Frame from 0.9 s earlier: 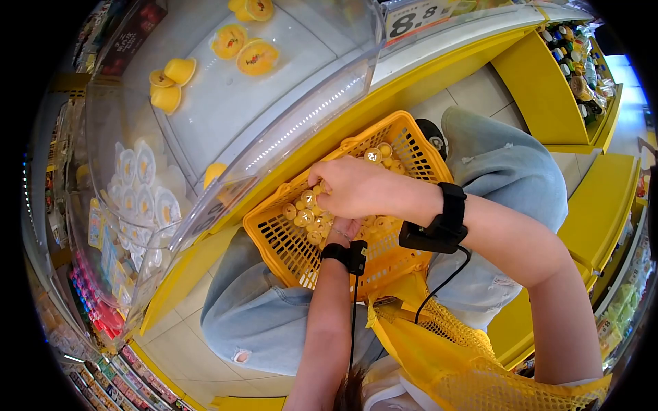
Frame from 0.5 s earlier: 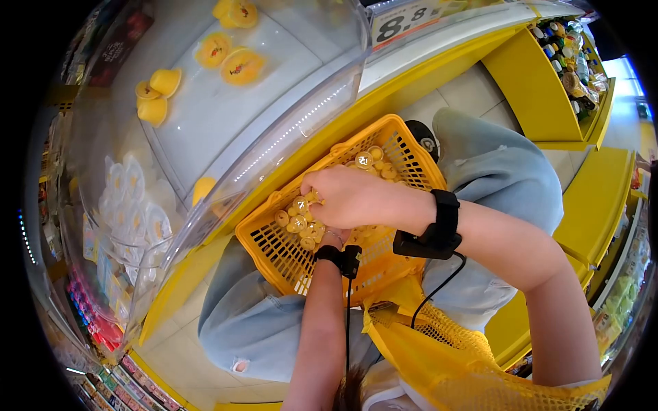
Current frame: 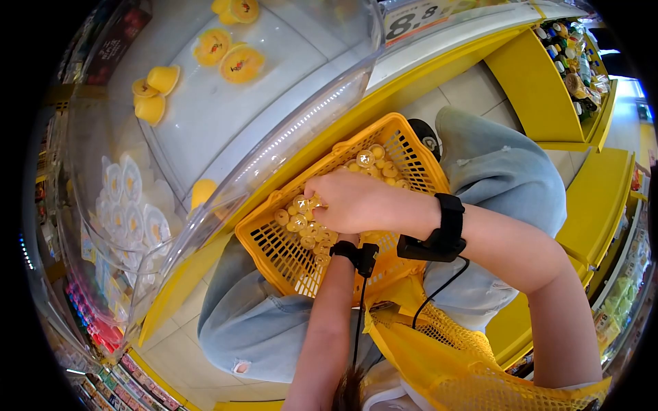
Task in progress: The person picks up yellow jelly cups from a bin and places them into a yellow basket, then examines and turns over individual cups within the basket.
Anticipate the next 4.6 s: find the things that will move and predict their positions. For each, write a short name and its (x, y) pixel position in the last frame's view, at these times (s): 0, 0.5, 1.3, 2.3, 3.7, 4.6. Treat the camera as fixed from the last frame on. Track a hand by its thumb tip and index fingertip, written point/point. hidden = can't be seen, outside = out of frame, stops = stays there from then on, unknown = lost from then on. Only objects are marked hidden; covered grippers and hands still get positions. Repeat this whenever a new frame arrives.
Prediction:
left hand: (353, 198)/(356, 195) (352, 199)/(355, 196) (349, 199)/(353, 196) (340, 202)/(344, 200) (351, 196)/(354, 195) (331, 201)/(323, 191)

